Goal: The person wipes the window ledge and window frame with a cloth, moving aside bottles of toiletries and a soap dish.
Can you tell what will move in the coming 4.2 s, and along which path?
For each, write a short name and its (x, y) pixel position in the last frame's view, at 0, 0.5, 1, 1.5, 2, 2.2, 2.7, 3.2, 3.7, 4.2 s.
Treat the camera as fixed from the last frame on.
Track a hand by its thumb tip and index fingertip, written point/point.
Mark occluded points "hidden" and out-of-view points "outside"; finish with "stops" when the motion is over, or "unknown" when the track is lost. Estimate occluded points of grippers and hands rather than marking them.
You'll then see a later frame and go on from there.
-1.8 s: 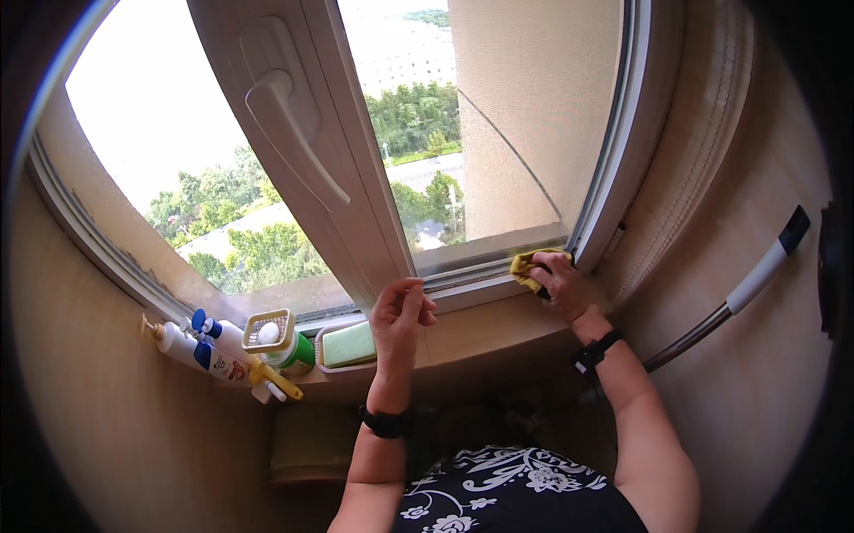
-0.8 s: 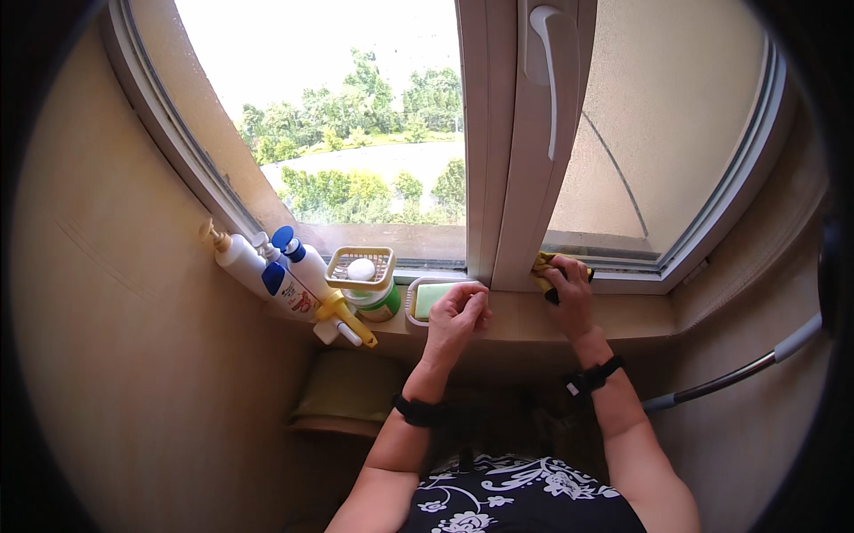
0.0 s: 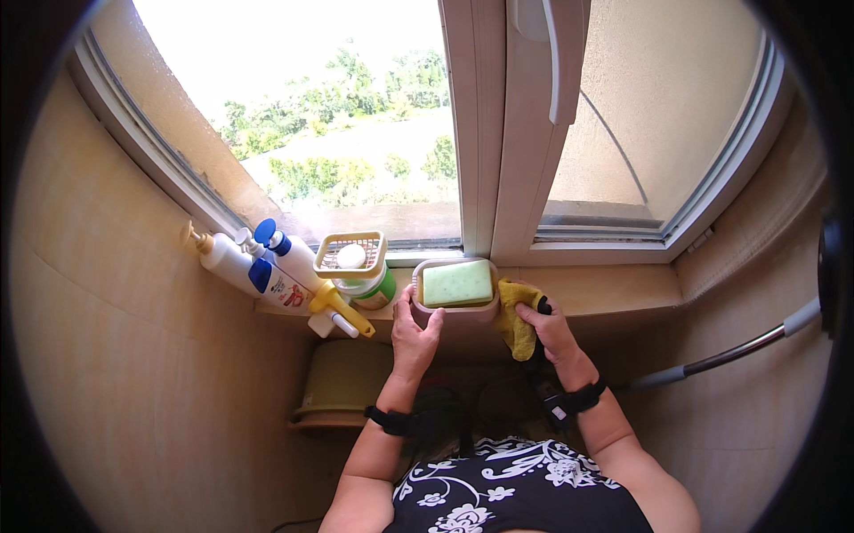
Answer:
yellow cleaning cloth: (518, 317) (604, 318) (652, 334) (640, 336) (506, 338) (451, 322) (418, 315) (461, 320) (462, 317) (489, 336)
pink soap dish with green soap: (455, 286) (567, 288) (656, 281) (667, 284) stops
green tub topped with a soap basket: (358, 268) (358, 268) (358, 268) (358, 268) (358, 268) (358, 268) (362, 265) (408, 265) (419, 262) (438, 275)
left hand: (437, 306)/(409, 281) (529, 316)/(523, 287) (617, 298)/(615, 277) (613, 300)/(614, 281) (443, 316)/(440, 305) (369, 310)/(351, 294) (363, 294)/(334, 264) (400, 296)/(372, 269) (382, 258)/(382, 247) (403, 268)/(410, 261)
right hand: (516, 303)/(511, 285) (605, 306)/(607, 287) (668, 323)/(671, 317) (658, 325)/(658, 315) (513, 320)/(507, 300) (452, 304)/(448, 278) (405, 296)/(401, 262) (447, 301)/(445, 259) (443, 300)/(449, 257) (477, 308)/(477, 268)

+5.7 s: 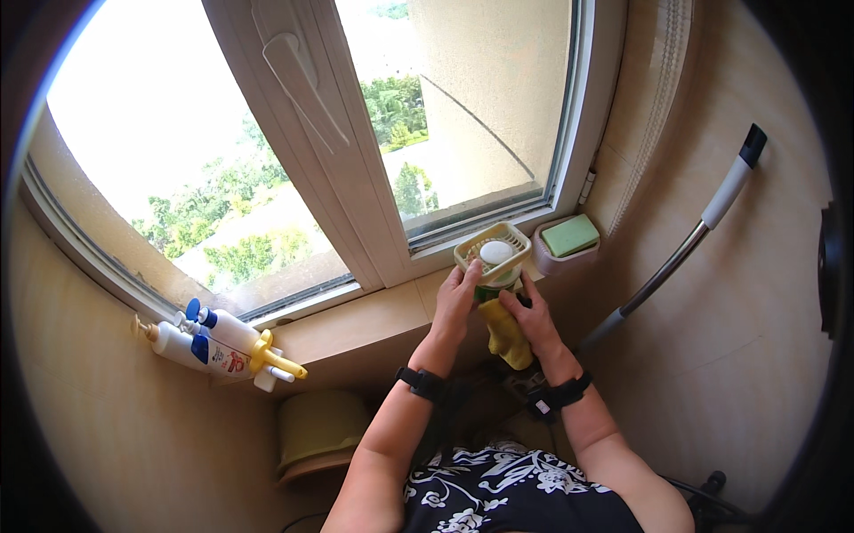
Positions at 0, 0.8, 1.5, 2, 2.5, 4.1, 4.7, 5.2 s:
yellow cleaning cloth: (504, 332) (370, 360) (332, 359) (347, 374) (343, 385) (375, 526) outside outside
yellow squeegee: (272, 358) (272, 358) (272, 358) (272, 358) (273, 349) (307, 520) outside hidden
small white brush: (272, 377) (272, 377) (272, 377) (272, 377) (296, 379) (324, 523) outside outside
left hand: (474, 257)/(481, 257) (289, 326)/(285, 316) (285, 323)/(282, 318) (284, 317)/(285, 312) (268, 366)/(263, 369) (329, 531)/(314, 531) outside unknown
right hand: (501, 289)/(512, 265) (331, 331)/(331, 320) (301, 332)/(304, 318) (307, 361)/(324, 343) (307, 362)/(319, 348) (340, 518)/(331, 508) outside unknown

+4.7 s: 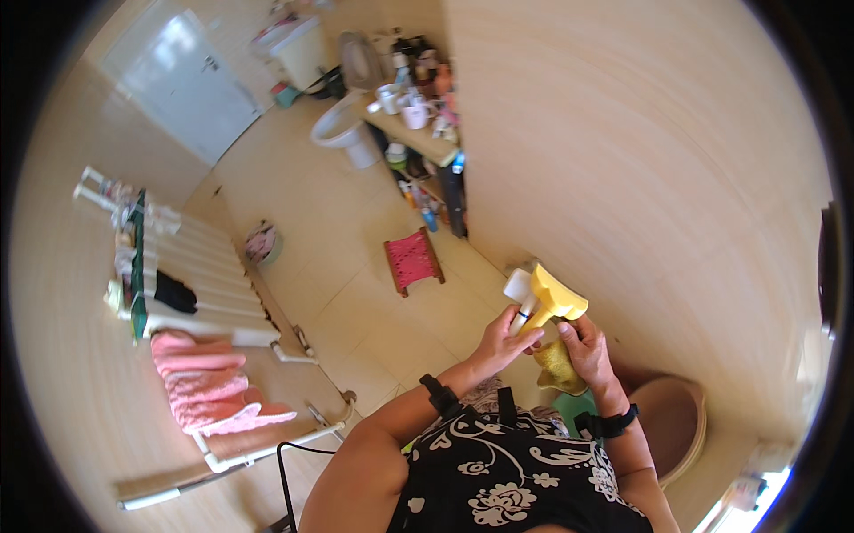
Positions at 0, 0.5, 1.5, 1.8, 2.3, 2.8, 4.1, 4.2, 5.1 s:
yellow cleaning cloth: (558, 368) (418, 288) (260, 177) (257, 143) (267, 105) (285, 83) (341, 83) (345, 85) (320, 64)
yellow squeegee: (552, 300) (322, 222) (204, 135) (215, 103) (241, 67) (268, 44) (328, 52) (329, 56) hidden
small white brush: (520, 294) (370, 262) (245, 175) (246, 144) (262, 98) (289, 77) (340, 88) (343, 88) hidden
left hand: (541, 327)/(533, 308) (390, 268)/(380, 261) (248, 167)/(253, 169) (246, 136)/(248, 136) (260, 94)/(263, 97) (288, 71)/(292, 74) (338, 84)/(340, 88) (340, 83)/(341, 89) (318, 59)/(323, 64)
right hand: (560, 321)/(560, 312) (392, 252)/(394, 259) (250, 160)/(254, 166) (247, 131)/(251, 137) (266, 93)/(269, 99) (288, 73)/(294, 74) (343, 76)/(349, 76) (346, 78)/(352, 78) (330, 53)/(330, 58)

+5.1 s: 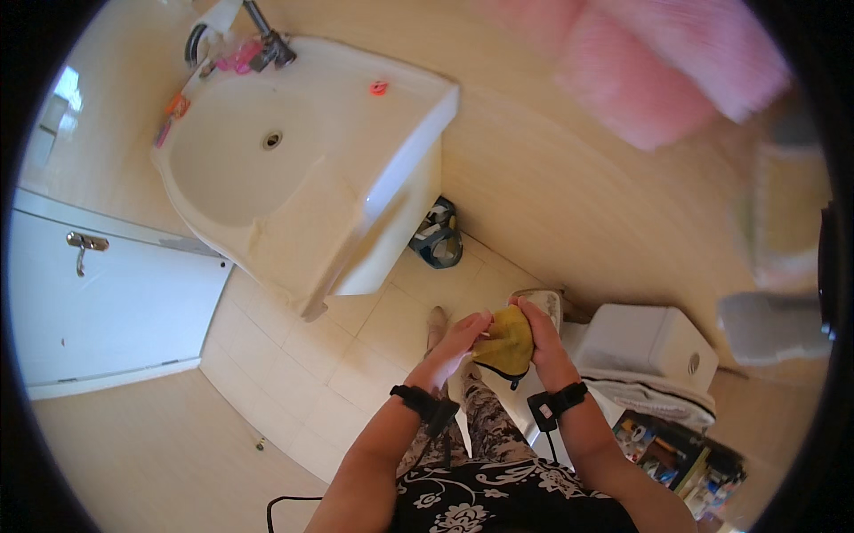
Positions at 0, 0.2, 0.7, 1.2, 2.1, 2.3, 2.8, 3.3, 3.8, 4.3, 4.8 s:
yellow cleaning cloth: (504, 341) (524, 374) (558, 504) outside outside outside outside outside hidden hidden hidden
left hand: (490, 316)/(495, 318) (511, 367)/(515, 347) (568, 485)/(582, 476) outside outside outside outside outside unknown
right hand: (526, 296)/(512, 296) (557, 331)/(535, 328) (578, 508)/(573, 487) outside outside outside outside unknown

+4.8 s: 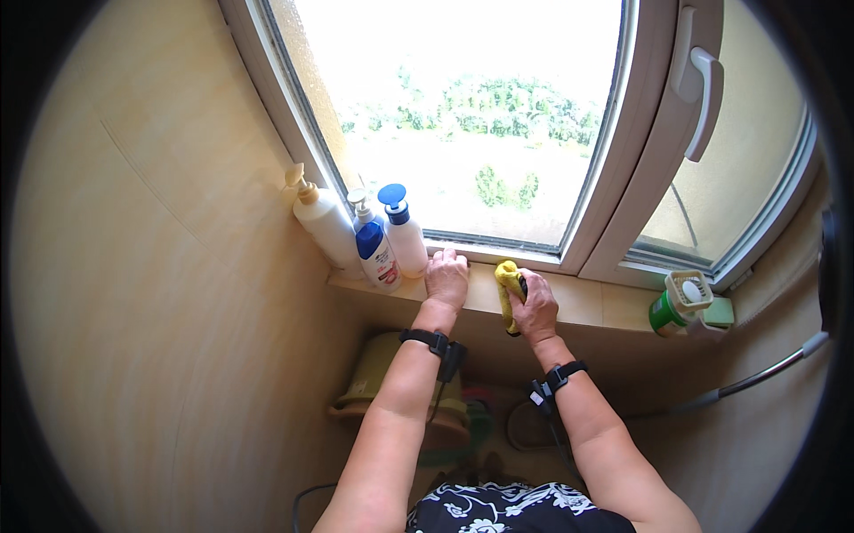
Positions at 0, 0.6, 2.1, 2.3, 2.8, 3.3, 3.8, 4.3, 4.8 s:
yellow cleaning cloth: (510, 292) (498, 279) (456, 274) (446, 277) (440, 275) (491, 254) (516, 257) (526, 255) (505, 251)
small dark oval piece: (524, 268) (608, 272) hidden hidden hidden hidden hidden hidden hidden
left hand: (466, 264)/(460, 261) (602, 268)/(609, 258) (453, 312)/(459, 299) (448, 302)/(448, 289) (433, 306)/(425, 281) (462, 294)/(457, 277) stops
right hand: (509, 284)/(521, 266) (508, 280)/(519, 272) (453, 283)/(455, 262) (451, 292)/(447, 269) (446, 286)/(445, 268) (445, 252)/(436, 241) (521, 260)/(512, 247) (534, 262)/(522, 251) (503, 258)/(495, 245)

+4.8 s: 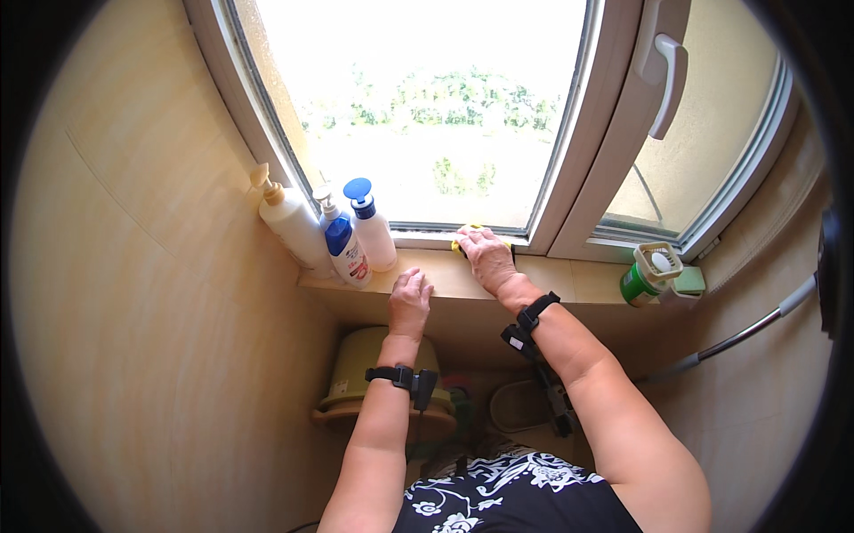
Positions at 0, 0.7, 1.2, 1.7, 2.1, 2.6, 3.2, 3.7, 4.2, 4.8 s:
yellow cleaning cloth: (471, 239) (481, 266) (446, 271) (415, 278) (512, 276) (456, 302) (493, 275) (464, 347) (506, 342) (411, 322)
left hand: (429, 282)/(421, 269) (422, 288)/(414, 276) (425, 294)/(421, 285) (399, 297)/(401, 289) (396, 294)/(395, 291) (397, 292)/(399, 289) (403, 301)/(404, 288) (414, 314)/(414, 310) (433, 307)/(437, 309) (418, 319)/(410, 301)
right hand: (469, 245)/(460, 234) (481, 248)/(473, 228) (447, 285)/(442, 262) (418, 293)/(414, 274) (522, 284)/(520, 267) (466, 300)/(459, 286) (487, 282)/(494, 259) (474, 324)/(456, 315) (523, 323)/(510, 308) (404, 253)/(416, 213)

